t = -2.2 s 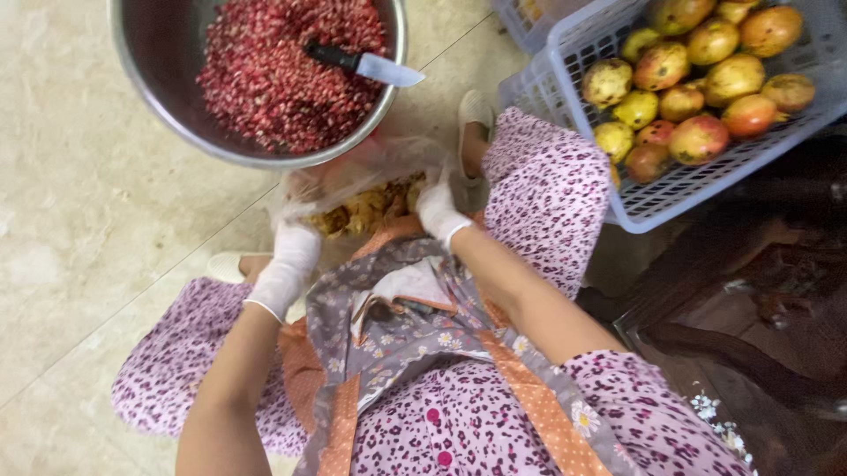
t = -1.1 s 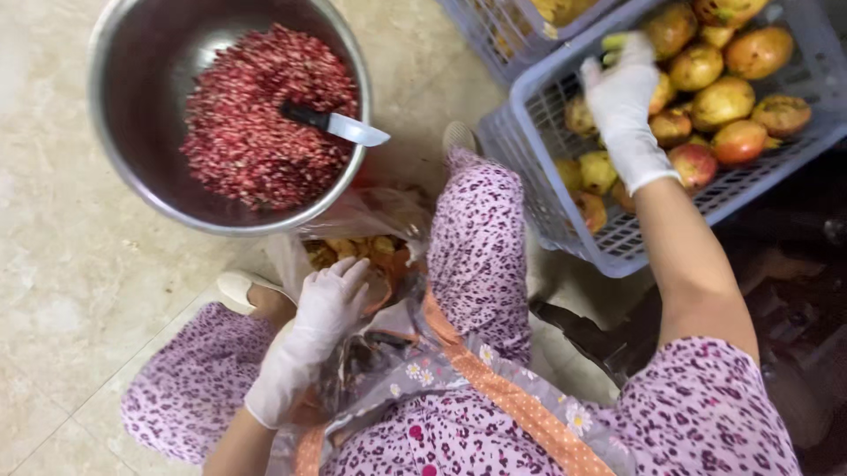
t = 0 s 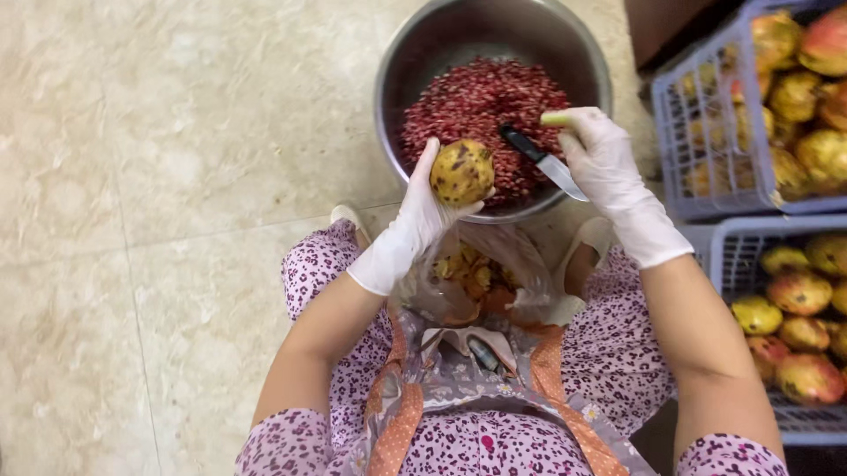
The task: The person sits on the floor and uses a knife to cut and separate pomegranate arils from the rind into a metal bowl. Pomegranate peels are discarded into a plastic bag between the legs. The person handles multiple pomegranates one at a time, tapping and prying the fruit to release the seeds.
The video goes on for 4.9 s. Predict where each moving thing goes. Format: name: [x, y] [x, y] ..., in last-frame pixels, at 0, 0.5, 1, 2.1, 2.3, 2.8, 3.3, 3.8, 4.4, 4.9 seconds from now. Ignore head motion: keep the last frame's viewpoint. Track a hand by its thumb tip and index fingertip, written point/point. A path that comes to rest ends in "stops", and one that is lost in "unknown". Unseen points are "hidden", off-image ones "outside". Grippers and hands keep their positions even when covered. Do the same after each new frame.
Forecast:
black-handled knife: [543, 160] [542, 175] [578, 140] [536, 246] [515, 209] [529, 212] [525, 205] stops
spotted yellow pomegranate: [462, 173] [445, 163] [437, 145] [468, 164] [465, 168] [465, 177] [473, 167] [462, 181] [468, 162] [468, 181]
left hand: [430, 138]/[478, 151] [436, 160]/[451, 148] [410, 133]/[443, 128] [490, 194]/[455, 131] [487, 196]/[459, 139] [449, 170]/[469, 159] [488, 187]/[457, 134] [435, 146]/[484, 171] [473, 174]/[457, 139] [452, 156]/[485, 169]
right hand: [558, 149]/[549, 126] [534, 177]/[522, 160] [546, 144]/[556, 132] [500, 196]/[503, 159] [496, 199]/[497, 157] [509, 205]/[497, 166] [506, 190]/[507, 151] [507, 209]/[499, 171] [501, 206]/[508, 150] [510, 211]/[504, 168]

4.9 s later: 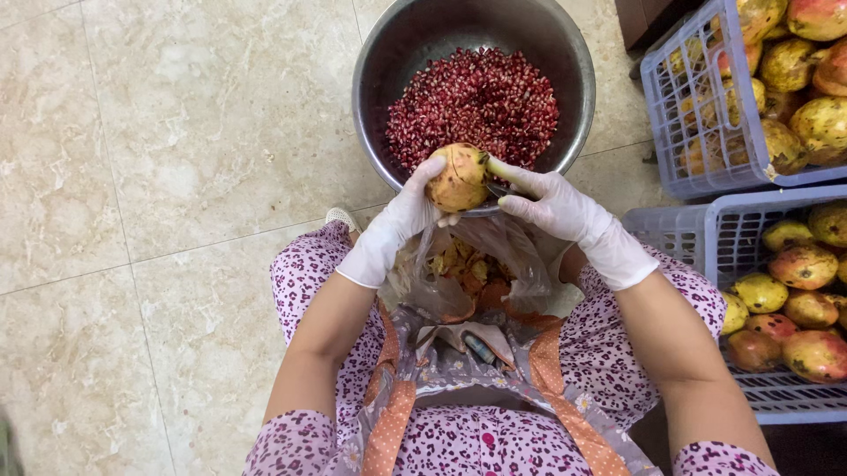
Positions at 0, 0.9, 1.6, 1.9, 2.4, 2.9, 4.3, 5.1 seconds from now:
black-handled knife: [516, 198] hidden hidden [523, 218] [527, 201] [527, 216] [515, 222] [547, 207]
spotted yellow pomegranate: [458, 177] [481, 204] [462, 171] [463, 168] [460, 169] [465, 163] [423, 160] [423, 160]
pomegranate rind cap: hidden hidden hidden [486, 134] [490, 160] [499, 129] [473, 158] [453, 153]
left hand: [440, 153]/[474, 164] [461, 194]/[488, 173] [468, 172]/[458, 150] [473, 177]/[454, 140] [466, 204]/[460, 140] [482, 192]/[458, 134] [471, 157]/[462, 166] [446, 155]/[439, 164]
right hand: [503, 205]/[494, 161] [512, 189]/[499, 154] [490, 179]/[496, 147] [513, 144]/[509, 183] [498, 192]/[487, 152] [499, 156]/[491, 143] [496, 161]/[474, 155] [534, 149]/[522, 135]

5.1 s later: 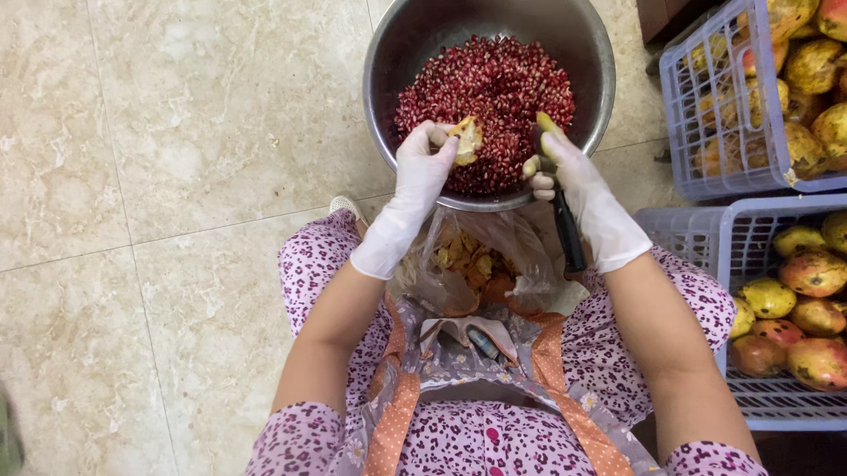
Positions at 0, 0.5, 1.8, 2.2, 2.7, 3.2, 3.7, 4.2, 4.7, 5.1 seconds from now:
clear plastic bag of peels: [476, 262] [476, 262] [476, 262] [474, 256] [493, 235] [482, 246] [487, 238] [487, 239] [481, 268] [473, 252]
black-handled knife: [559, 198] [570, 197] [559, 216] [554, 285] [659, 219] [617, 239] [587, 230] [603, 253] [547, 228] [547, 223]
metal bowl of red arils: [488, 87] [488, 87] [488, 87] [488, 87] [488, 87] [488, 87] [488, 87] [488, 87] [499, 121] [491, 96]
left hand: [458, 140]/[450, 150] [468, 288]/[461, 275] [468, 149]/[424, 107] [463, 294]/[465, 287] [415, 246]/[426, 248] [424, 262]/[422, 246] [451, 222]/[440, 177] [464, 211]/[446, 176] [465, 221]/[454, 194] [449, 180]/[447, 176]
right hand: [548, 137]/[537, 123] [569, 128]/[536, 139] [528, 164]/[514, 149] [512, 302]/[508, 291] [606, 238]/[580, 233] [567, 250]/[558, 238] [525, 208]/[547, 212] [566, 216]/[557, 219] [545, 183]/[542, 190] [542, 174]/[539, 182]

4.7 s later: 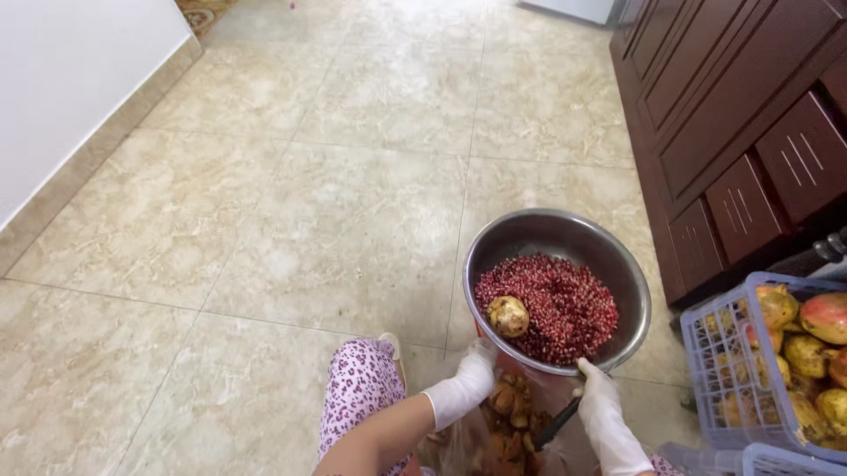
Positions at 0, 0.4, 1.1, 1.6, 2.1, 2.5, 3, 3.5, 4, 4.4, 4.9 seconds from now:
clear plastic bag of peels: [510, 420] [507, 402] [507, 429] stops
black-handled knife: [577, 403] [582, 397] [639, 398] [570, 403] [549, 409] [649, 399] [567, 409] [564, 409] [546, 377] [535, 351] [549, 356]
spotted yellow pomegranate: [508, 316] [508, 316] [508, 316] [508, 316] [508, 316] [522, 327] [541, 312] [543, 309] [547, 313] [566, 320] [527, 309]
metal bowl of red arils: [556, 291] [559, 271] [570, 287] [559, 269] [556, 279] [557, 293] stops
left hand: [496, 368]/[492, 340] [492, 325]/[491, 321] [467, 319]/[461, 315] [484, 310]/[485, 310] [490, 322]/[472, 298] [537, 349]/[504, 302] [522, 322]/[528, 283] [543, 312]/[524, 283] [525, 295]/[517, 282] [521, 284]/[521, 278] [498, 279]/[521, 301]
right hand: [582, 358]/[578, 364] [584, 348]/[580, 354] [634, 328]/[636, 328] [620, 371]/[592, 361] [586, 374]/[566, 367] [679, 346]/[648, 333] [561, 356]/[552, 322] [551, 350]/[555, 317] [530, 352]/[555, 312] [533, 349]/[558, 309] [540, 348]/[548, 310]

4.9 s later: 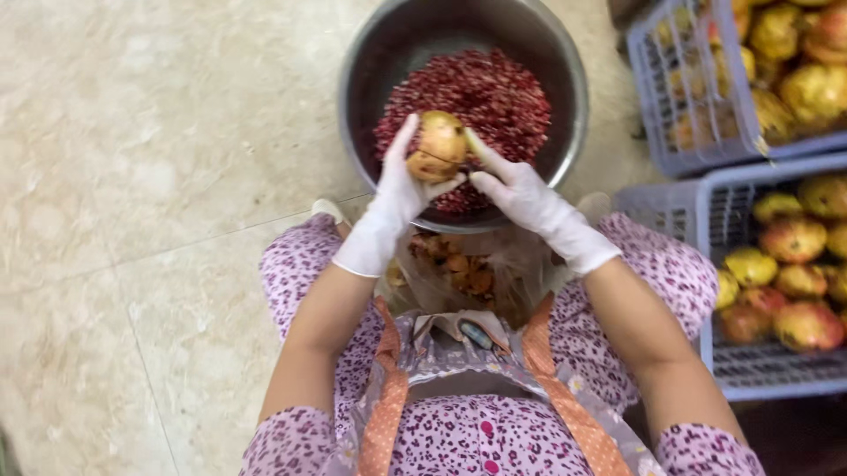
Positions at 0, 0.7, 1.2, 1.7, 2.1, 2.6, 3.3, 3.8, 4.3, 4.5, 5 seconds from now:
black-handled knife: [490, 185] [512, 235] [508, 211] [510, 236] [499, 211] [501, 201] [517, 236] [505, 208] [501, 200] [501, 200] [522, 238]
spotted yellow pomegranate: [435, 145] [445, 144] [450, 154] [449, 138] [453, 146] [448, 152] [457, 144] [452, 151] [454, 158] [455, 161] [451, 141]
left hand: [410, 119]/[448, 134] [461, 137]/[445, 109] [429, 121]/[465, 132] [449, 126]/[439, 110] [457, 131]/[445, 111] [425, 116]/[463, 130] [468, 141]/[449, 107] [446, 130]/[450, 116] [435, 128]/[462, 131] [433, 127]/[461, 134] [440, 127]/[434, 114]
right hand: [477, 180]/[476, 135] [481, 187]/[475, 152] [481, 194]/[490, 137] [480, 189]/[470, 153] [475, 184]/[475, 148] [483, 188]/[489, 132] [486, 181]/[476, 160] [482, 189]/[486, 140] [482, 191]/[485, 144] [485, 191]/[488, 151] [487, 190]/[481, 154]

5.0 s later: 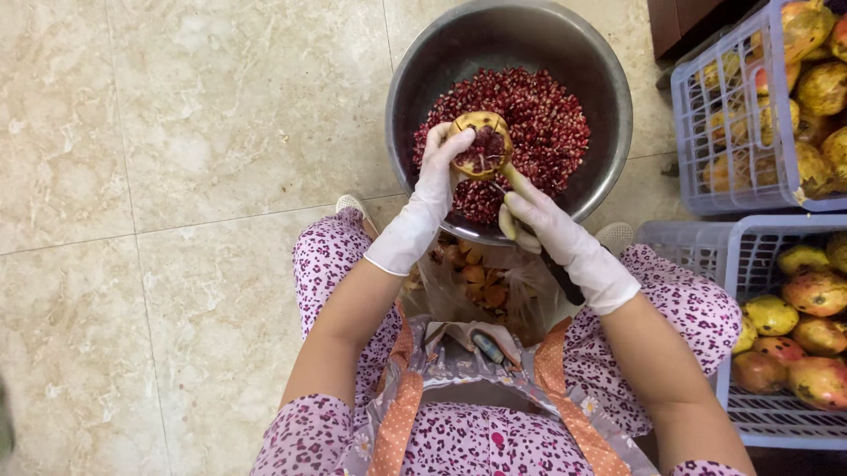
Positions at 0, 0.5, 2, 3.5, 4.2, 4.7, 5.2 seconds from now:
black-handled knife: [540, 246] [528, 247] [530, 219] hidden [509, 176] [514, 175] [515, 167]
spotted yellow pomegranate: [479, 144] [480, 152] [502, 154] [495, 143] [493, 111] [487, 126] [490, 119]
left hand: [466, 132]/[459, 120] [496, 153]/[468, 124] [495, 161]/[477, 130] [480, 111]/[492, 118] [476, 119]/[496, 122] [479, 122]/[504, 125] [490, 119]/[507, 119]
right hand: [509, 196]/[504, 161] [499, 188]/[500, 157] [531, 130]/[500, 141] [490, 178]/[521, 112] [511, 225]/[506, 170] [519, 195]/[512, 195] [515, 196]/[511, 190]

